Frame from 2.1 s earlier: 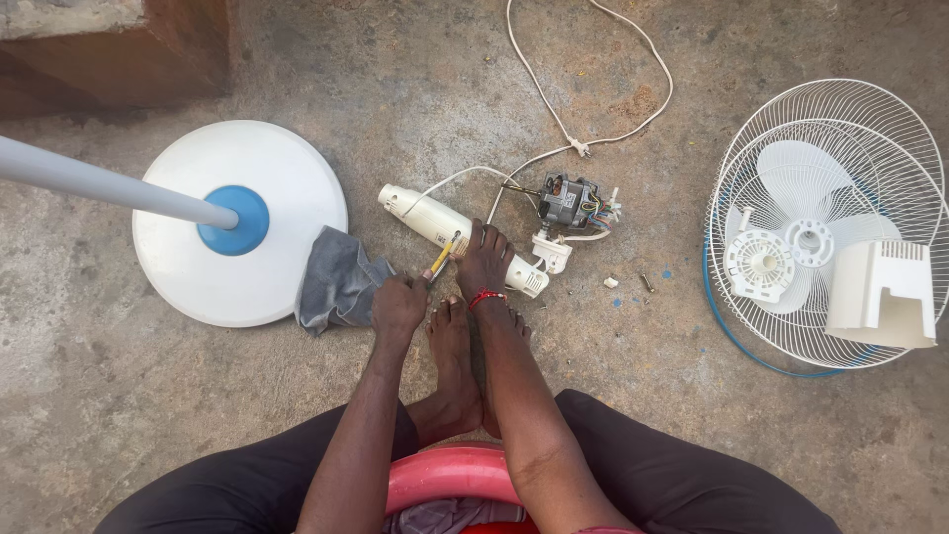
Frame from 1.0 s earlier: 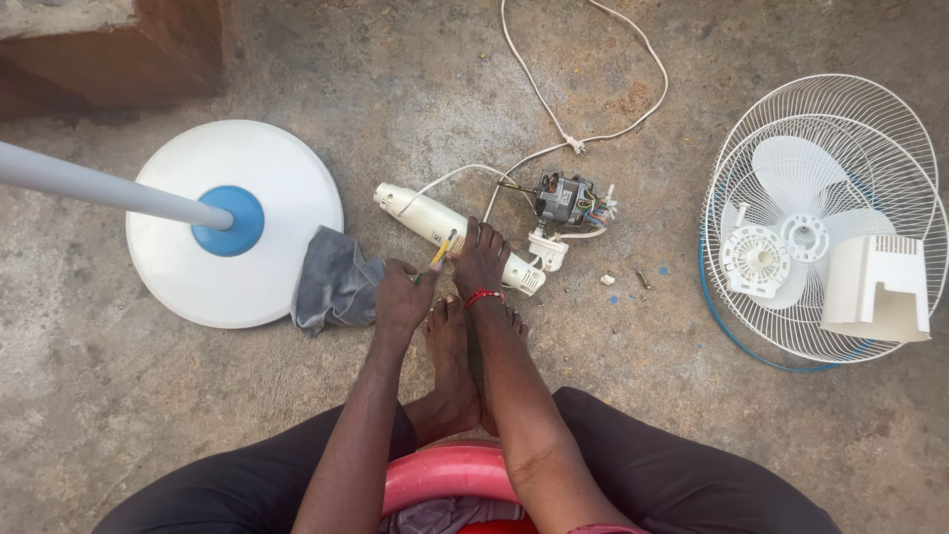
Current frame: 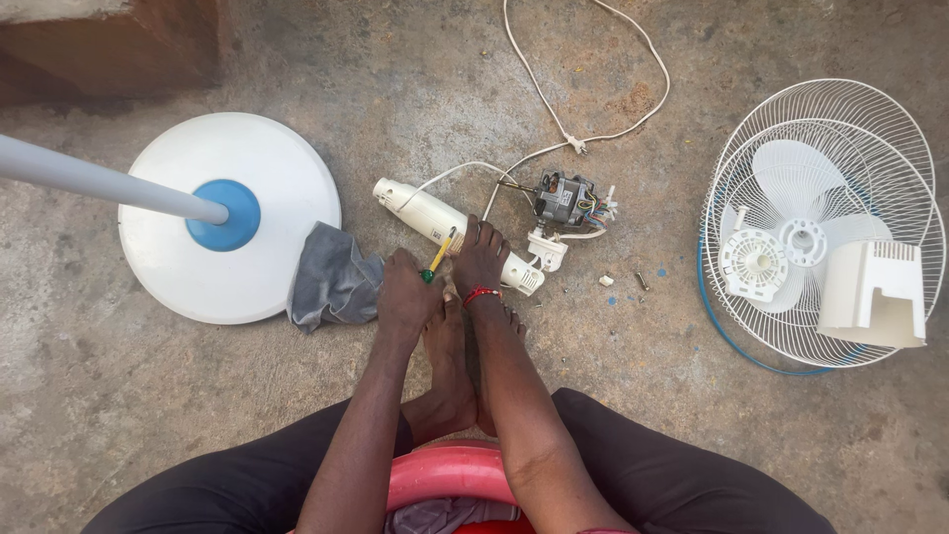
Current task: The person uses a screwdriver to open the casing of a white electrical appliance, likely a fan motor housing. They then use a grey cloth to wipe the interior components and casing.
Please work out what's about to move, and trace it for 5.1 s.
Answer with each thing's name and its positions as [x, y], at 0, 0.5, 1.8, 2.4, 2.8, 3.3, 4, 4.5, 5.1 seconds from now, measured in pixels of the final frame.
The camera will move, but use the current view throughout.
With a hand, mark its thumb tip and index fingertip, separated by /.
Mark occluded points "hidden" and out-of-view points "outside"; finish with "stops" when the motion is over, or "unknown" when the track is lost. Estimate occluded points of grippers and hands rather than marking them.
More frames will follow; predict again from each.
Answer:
yellow-shafted screwdriver with green handle: [432, 268] [429, 264] [431, 261] [431, 254] [426, 264] [415, 279] [399, 296] stops
left hand: [444, 272]/[416, 265] [427, 268]/[407, 258] [425, 266]/[414, 256] [432, 265]/[422, 251] [425, 269]/[414, 274] [418, 284]/[409, 286] [403, 305]/[390, 299] [412, 303]/[398, 297] [407, 302]/[392, 287]
right hand: [449, 255]/[474, 215] [447, 253]/[475, 214] [454, 257]/[477, 211] [455, 259]/[479, 212] [452, 259]/[478, 211] [453, 241]/[462, 207] [509, 237]/[509, 257] [533, 315]/[547, 303] [465, 275]/[477, 220]

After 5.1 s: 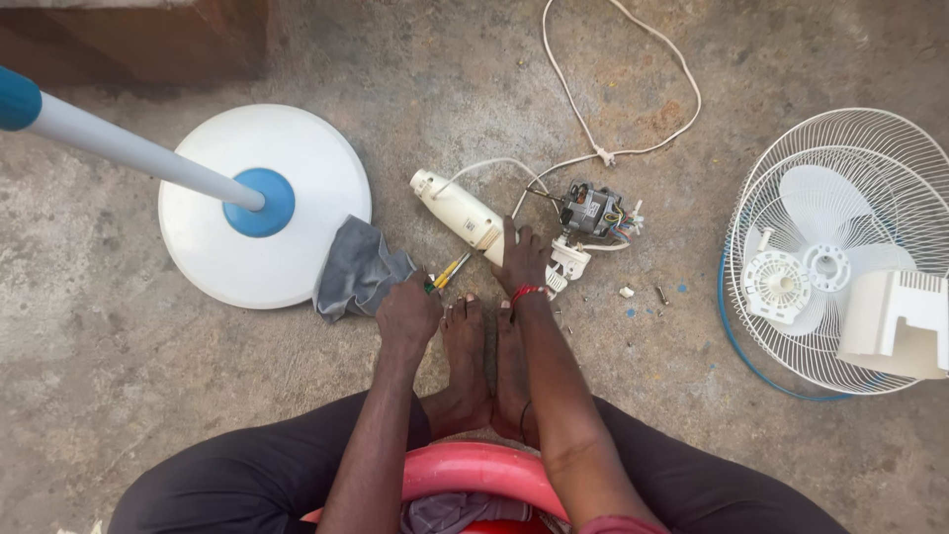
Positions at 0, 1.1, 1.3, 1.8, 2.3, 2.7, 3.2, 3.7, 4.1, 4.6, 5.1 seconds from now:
yellow-shafted screwdriver with green handle: [436, 283] [462, 254] [468, 247] [468, 248] [460, 263] [463, 261] [461, 258] [464, 249] [467, 249] [473, 243] [463, 254]
left hand: [439, 289]/[424, 274] [455, 276]/[449, 257] [458, 273]/[455, 260] [454, 277]/[451, 263] [462, 274]/[447, 267] [458, 279]/[452, 270] [455, 271]/[448, 280] [448, 263]/[446, 252] [451, 264]/[448, 255] [464, 255]/[457, 256] [459, 263]/[448, 263]

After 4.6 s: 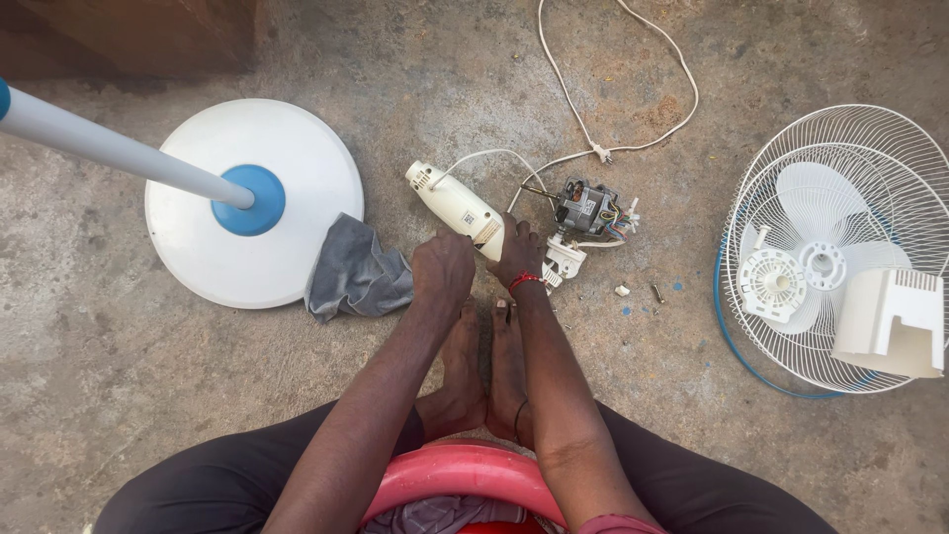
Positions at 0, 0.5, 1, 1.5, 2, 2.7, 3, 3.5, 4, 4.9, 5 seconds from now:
yellow-shafted screwdriver with green handle: [466, 242] [455, 253] [459, 245] [456, 258] [455, 253] [451, 255] [448, 261] [449, 258] [450, 251] stops
left hand: [456, 255]/[449, 256] [451, 262]/[440, 262] [450, 272]/[449, 265] [456, 261]/[444, 265] [447, 268]/[438, 264] [444, 267]/[431, 269] [441, 278]/[429, 271] [449, 267]/[432, 266] [445, 264]/[433, 266] [446, 263]/[435, 263] [466, 272]/[433, 258]

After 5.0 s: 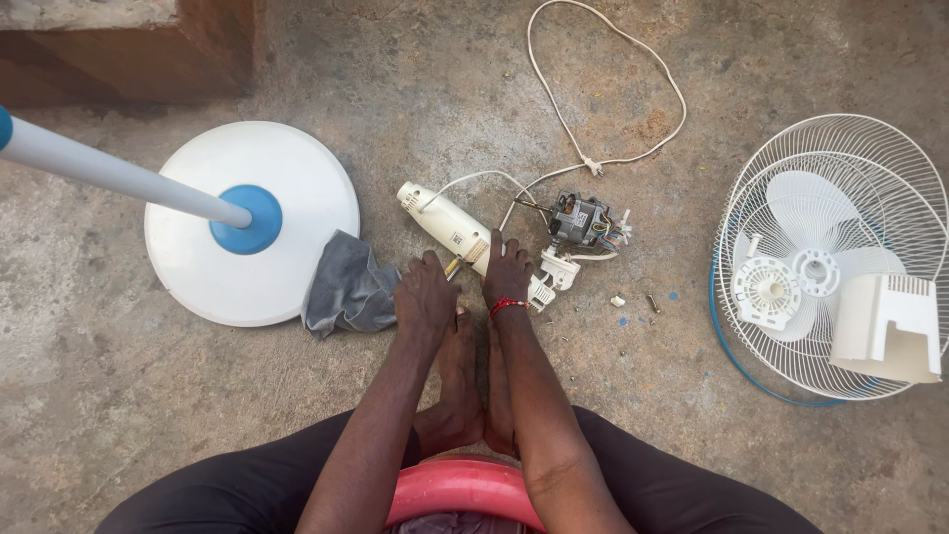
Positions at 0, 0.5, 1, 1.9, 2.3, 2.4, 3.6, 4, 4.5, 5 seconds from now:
yellow-shafted screwdriver with green handle: [449, 268] [450, 267] [448, 269] [451, 270] [455, 268] [452, 268] [451, 265] [455, 264] [437, 283] [415, 294]
left hand: [460, 287]/[428, 274] [444, 285]/[429, 266] [440, 287]/[429, 275] [444, 288]/[433, 276] [448, 291]/[434, 274] [447, 287]/[434, 278] [450, 276]/[432, 278] [444, 277]/[437, 272] [420, 289]/[425, 283] [423, 309]/[418, 296]
right hand: [483, 277]/[498, 229] [484, 275]/[499, 229] [483, 276]/[498, 230] [484, 276]/[499, 229] [486, 276]/[501, 230] [486, 276]/[501, 230] [486, 278]/[498, 230] [486, 280]/[499, 231] [483, 280]/[500, 229] [466, 273]/[467, 265]

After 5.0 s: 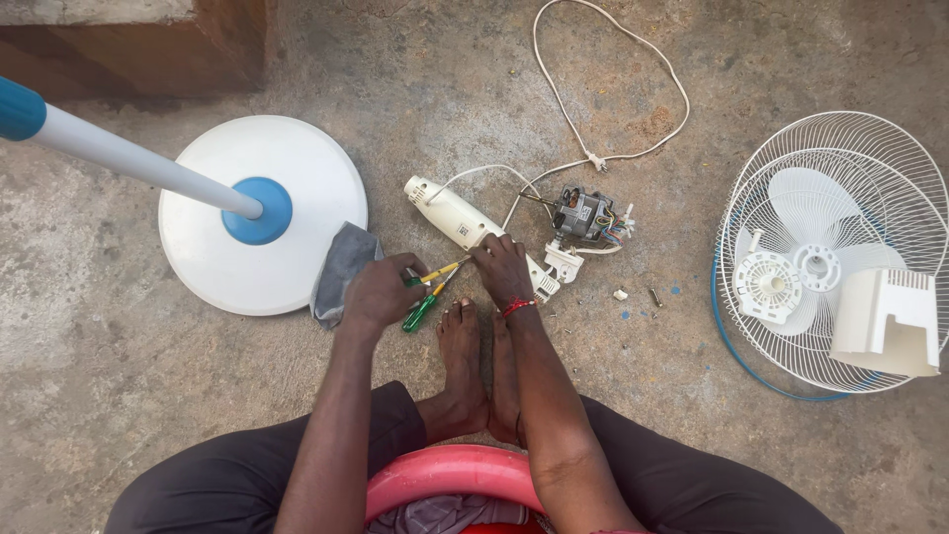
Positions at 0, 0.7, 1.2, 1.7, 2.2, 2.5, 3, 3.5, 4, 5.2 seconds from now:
yellow-shafted screwdriver with green handle: [421, 279] [398, 260] [393, 212] [402, 195] stops
left hand: [429, 293]/[423, 281] [409, 271]/[395, 254] [381, 231]/[384, 219] [388, 209]/[388, 206] [394, 208]/[389, 212] [396, 218]/[386, 204] [396, 212]/[383, 190] [397, 209]/[385, 197] [387, 199]/[382, 203] [393, 211]/[382, 186]
right hand: [470, 261]/[471, 254] [515, 280]/[529, 276] [443, 249]/[465, 195] stops

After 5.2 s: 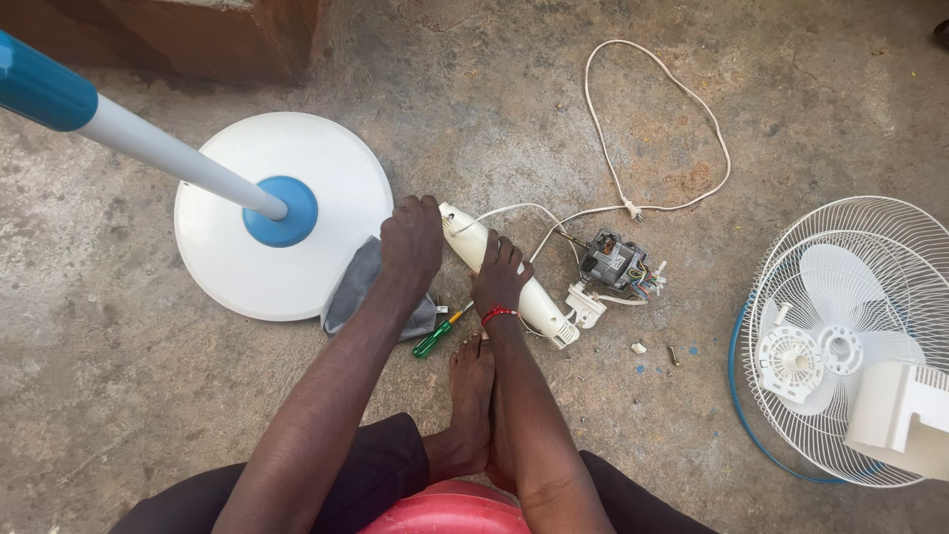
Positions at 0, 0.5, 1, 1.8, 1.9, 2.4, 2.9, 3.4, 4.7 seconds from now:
left hand: [427, 236]/[420, 209] [423, 226]/[413, 222] [427, 239]/[418, 212] [419, 233]/[410, 234] [443, 237]/[415, 224] [444, 243]/[419, 223] [446, 240]/[417, 210] [420, 227]/[417, 209] [439, 234]/[416, 209]

